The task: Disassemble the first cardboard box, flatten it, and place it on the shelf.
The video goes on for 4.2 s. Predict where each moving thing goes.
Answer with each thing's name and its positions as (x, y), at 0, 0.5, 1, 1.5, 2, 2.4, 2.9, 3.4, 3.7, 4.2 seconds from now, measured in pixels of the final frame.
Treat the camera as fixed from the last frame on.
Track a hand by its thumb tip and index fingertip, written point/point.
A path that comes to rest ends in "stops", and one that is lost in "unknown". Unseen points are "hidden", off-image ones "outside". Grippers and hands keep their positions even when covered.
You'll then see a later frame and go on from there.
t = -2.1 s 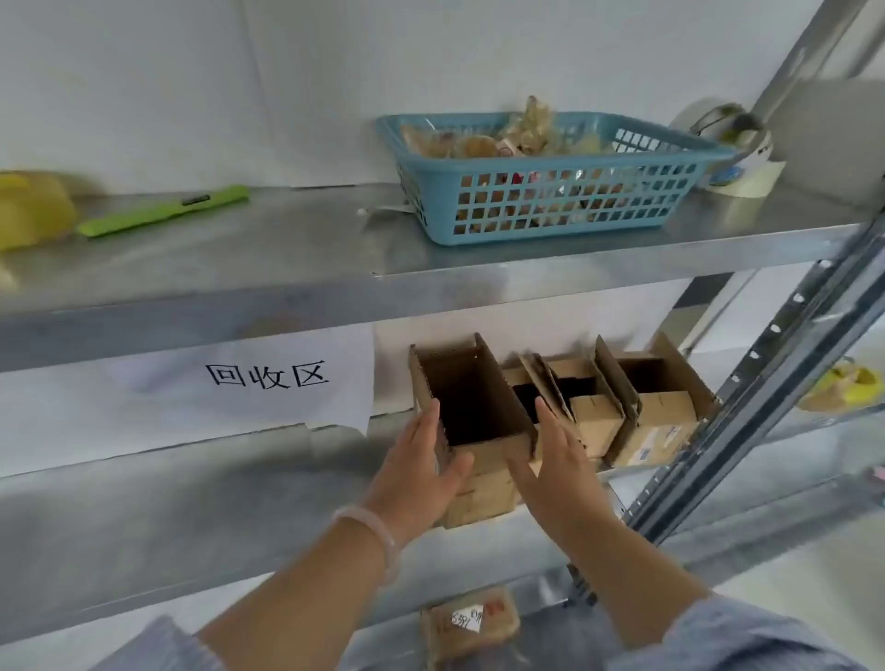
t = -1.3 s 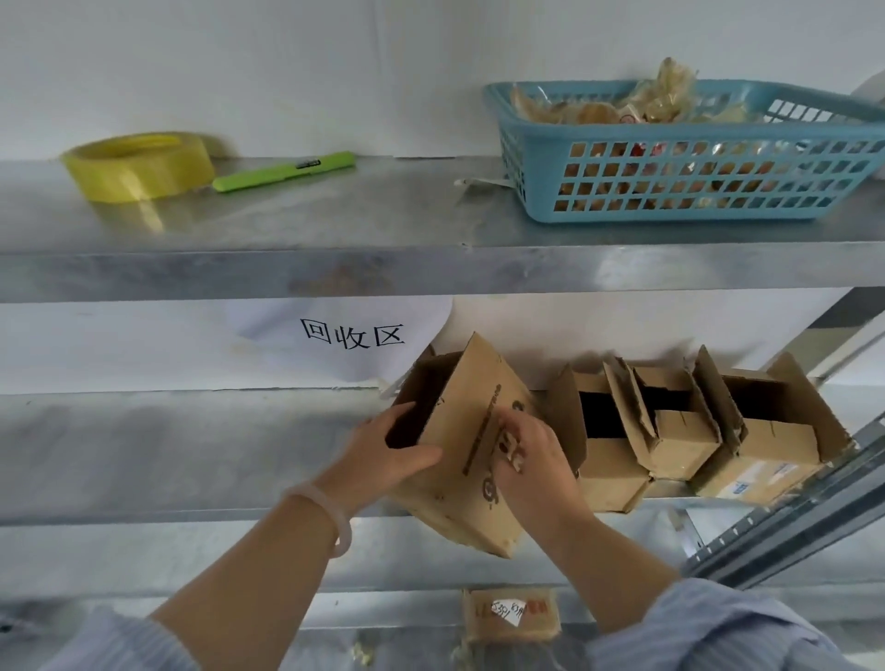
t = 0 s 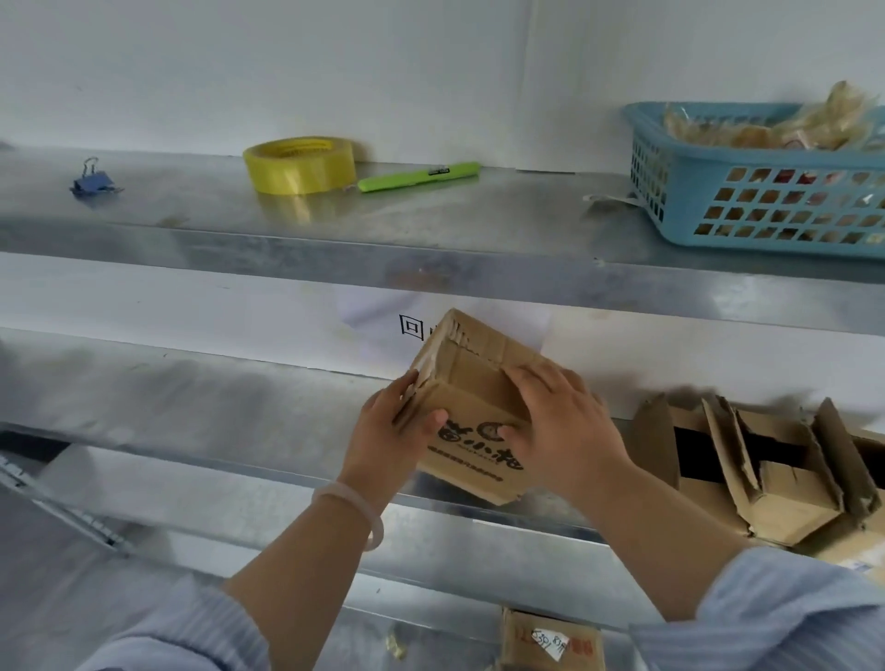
brown cardboard box with black logo: (481, 407) (433, 420) (422, 406) (421, 405) (423, 406) (427, 408) (431, 410) (424, 405) stops
strip of clear packing tape: hidden (433, 380) (414, 367) (413, 367) (412, 370) (417, 374) stops
left hand: (444, 405)/(434, 376) (363, 416)/(370, 407) (353, 397)/(349, 402) (342, 385)/(348, 385) (332, 335)/(339, 338) (356, 373)/(363, 366) (357, 392)/(353, 386) (349, 368)/(353, 369) (351, 363)/(358, 364) (360, 375)/(362, 372)
right hand: (496, 418)/(503, 360) (444, 443)/(418, 390) (402, 419)/(400, 369) (402, 415)/(402, 369) (402, 418)/(400, 374) (409, 424)/(402, 376) (406, 432)/(400, 382) (396, 398)/(398, 376) (403, 381)/(399, 372) (402, 376)/(402, 349)

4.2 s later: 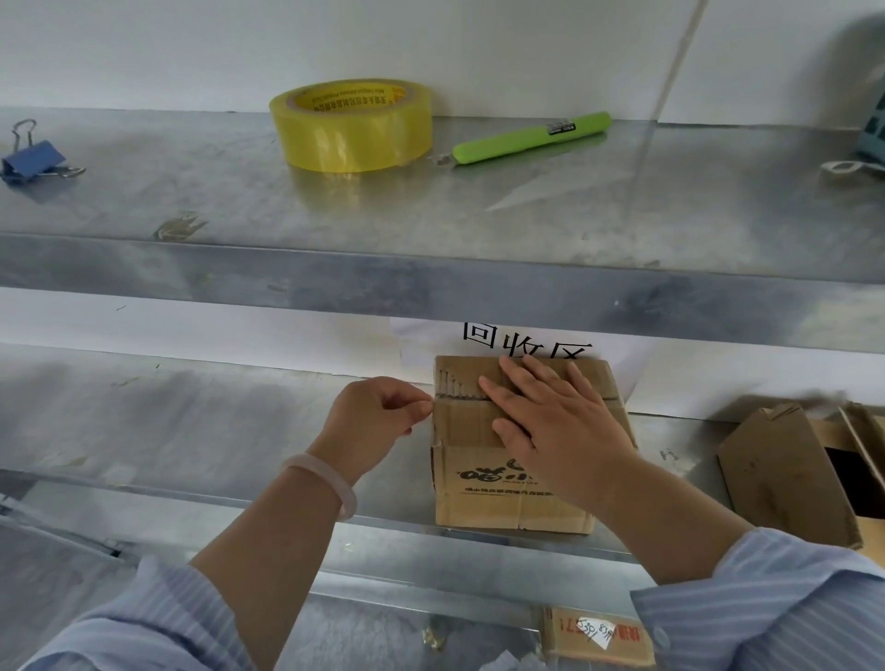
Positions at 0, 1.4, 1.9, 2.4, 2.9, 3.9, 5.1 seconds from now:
brown cardboard box with black logo: (526, 441) (519, 450) (521, 453) (523, 457) (522, 457) (522, 457) (505, 454)
strip of clear packing tape: (509, 401) (500, 418) (502, 421) (504, 431) (505, 438) (504, 439) (529, 406)
left hand: (428, 403)/(432, 400) (410, 380)/(414, 384) (414, 381)/(422, 380) (439, 392)/(443, 384) (440, 371)/(445, 380) (421, 376)/(431, 387) (543, 432)/(543, 388)
right hand: (502, 414)/(481, 368) (492, 445)/(479, 399) (493, 451)/(479, 402) (495, 462)/(489, 398) (490, 466)/(487, 399) (488, 464)/(484, 399) (579, 460)/(576, 410)

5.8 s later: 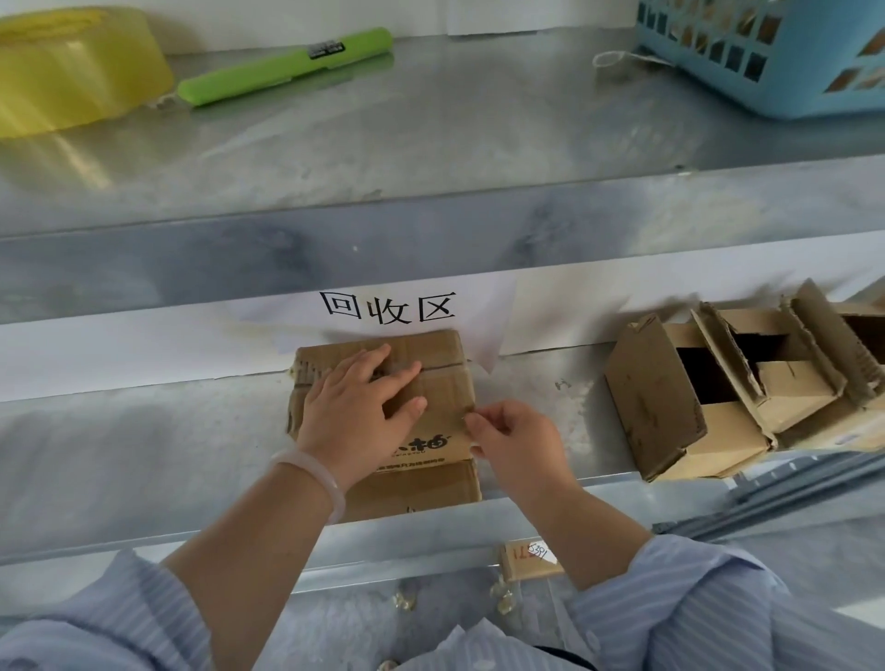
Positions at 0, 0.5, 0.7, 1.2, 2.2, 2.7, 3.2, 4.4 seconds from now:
brown cardboard box with black logo: (387, 423) (385, 426) (383, 430) (380, 433) (377, 433) (379, 443) stops
strip of clear packing tape: (422, 371) (423, 378) (422, 385) (419, 389) (420, 390) (423, 411) stops
left hand: (422, 395)/(419, 356) (421, 406)/(418, 366) (417, 416)/(418, 372) (417, 413)/(414, 372) (415, 415)/(415, 363) (409, 431)/(422, 381) (416, 422)/(418, 363) (415, 433)/(421, 370)
right hand: (466, 412)/(467, 422) (492, 379)/(494, 387) (469, 389)/(483, 376) (479, 370)/(484, 374) (461, 398)/(463, 391) (478, 363)/(465, 364) (476, 389)/(469, 385) (484, 369)/(479, 377)

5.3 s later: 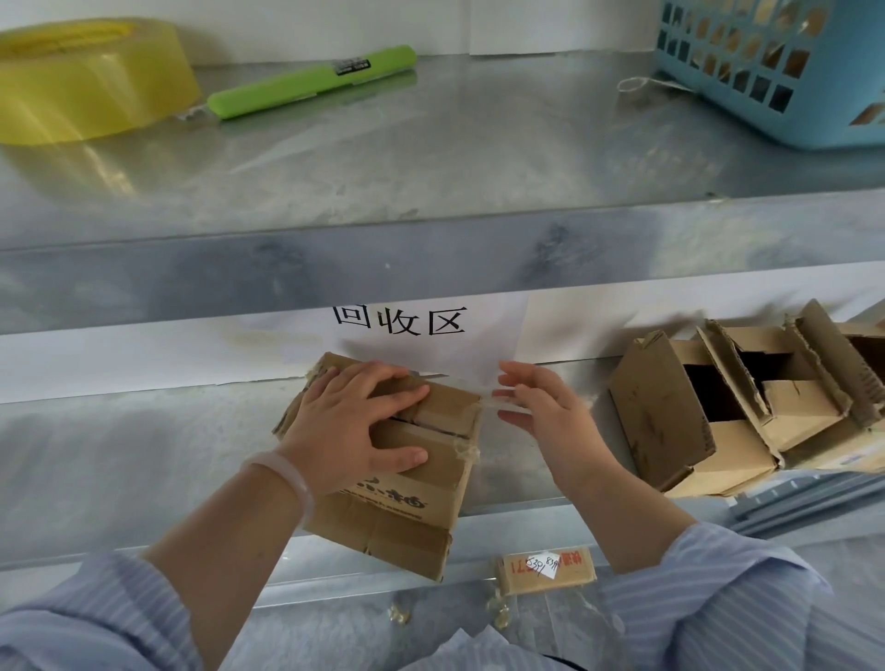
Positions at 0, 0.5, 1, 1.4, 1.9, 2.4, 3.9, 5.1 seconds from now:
strip of clear packing tape: (430, 429) (432, 430) (433, 426) (437, 421) (440, 422) (441, 420) (461, 421) (457, 418)
left hand: (423, 446)/(428, 382) (422, 446)/(428, 382) (428, 438)/(428, 378) (430, 431)/(425, 372) (434, 431)/(429, 375) (436, 434)/(428, 373) (436, 430)/(424, 376) (442, 427)/(432, 384)
right hand: (522, 391)/(500, 370) (491, 392)/(483, 383) (473, 404)/(468, 390) (481, 407)/(475, 414) (476, 408)/(479, 411) (481, 404)/(480, 408) (490, 430)/(480, 427) (485, 402)/(477, 413)

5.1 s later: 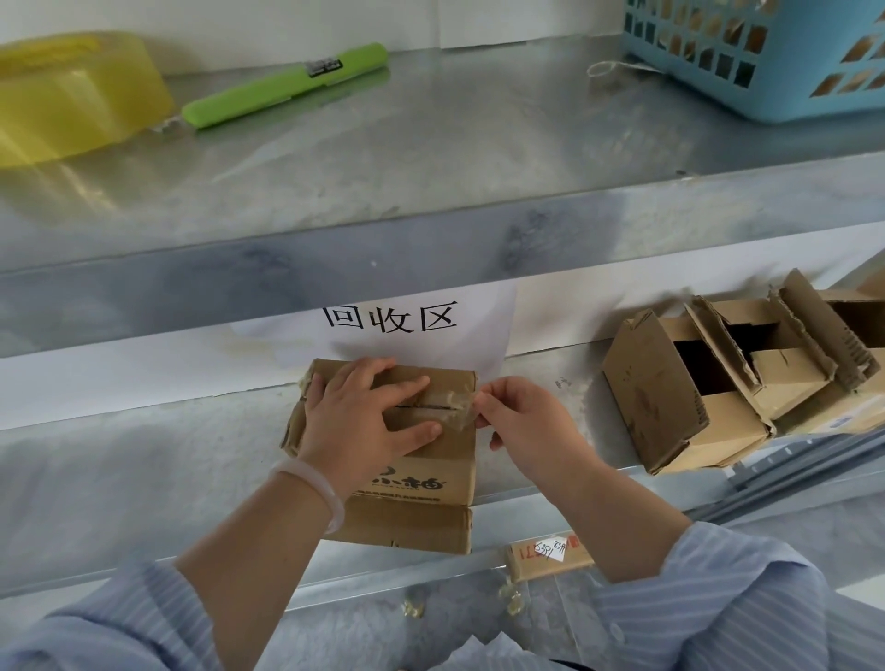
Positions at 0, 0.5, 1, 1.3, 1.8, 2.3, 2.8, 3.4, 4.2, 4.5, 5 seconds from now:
brown cardboard box with black logo: (387, 452) (388, 458) (383, 458) (382, 458) (381, 461) (376, 461) stops
strip of clear packing tape: (455, 410) (454, 411) (408, 404) (416, 414) (416, 417) (418, 414) (395, 407) (368, 392) (355, 404) (324, 398) (330, 401)
left hand: (440, 419)/(428, 378) (461, 408)/(446, 414) (395, 392)/(396, 394) (417, 410)/(420, 408) (425, 407)/(421, 400) (421, 403)/(416, 398) (402, 415)/(402, 411) (373, 395)/(362, 398) (352, 394)/(349, 400) (308, 398)/(315, 400) (335, 389)/(326, 388)
right hand: (481, 392)/(474, 403) (465, 412)/(457, 400) (438, 444)/(443, 394) (443, 451)/(445, 422) (438, 449)/(434, 397) (429, 453)/(434, 391) (426, 448)/(419, 399) (413, 445)/(423, 398) (404, 440)/(403, 405) (402, 439)/(403, 406) (374, 447)/(390, 404)

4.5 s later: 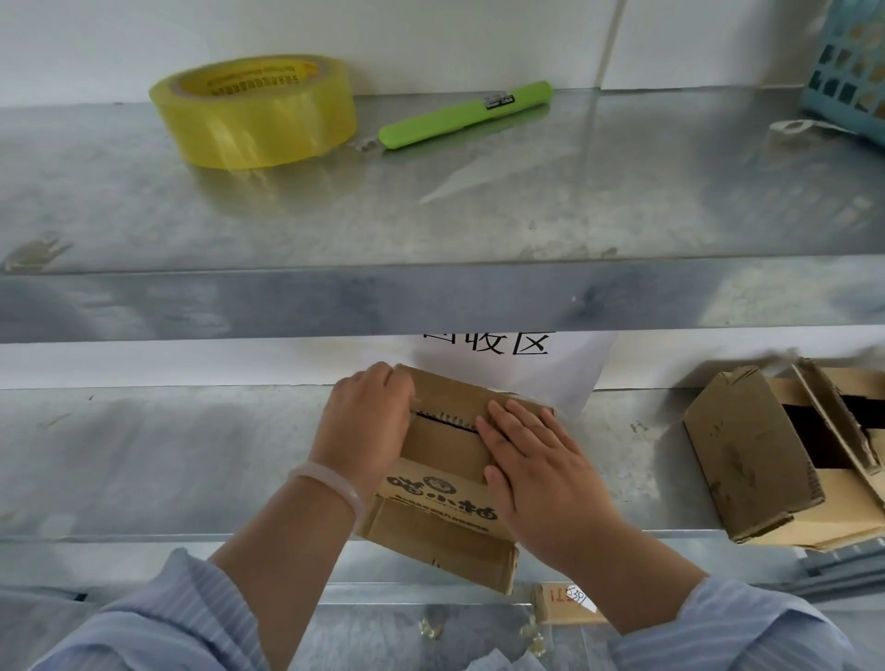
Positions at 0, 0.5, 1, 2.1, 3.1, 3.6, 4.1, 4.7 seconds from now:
strip of clear packing tape: (412, 407) (417, 411) (397, 399) (379, 390) (370, 390) (361, 389) (477, 387) (582, 421)
left hand: (397, 404)/(404, 408) (424, 400)/(414, 397) (398, 400)/(400, 399) (371, 395)/(375, 386) (365, 390)/(364, 362) (348, 376)/(354, 378) (470, 370)/(475, 354) (394, 419)/(383, 396)
right hand: (487, 462)/(485, 427) (459, 464)/(472, 423) (461, 466)/(473, 426) (461, 462)/(470, 425) (447, 462)/(432, 412) (446, 463)/(433, 412) (471, 401)/(472, 390) (582, 424)/(571, 414)

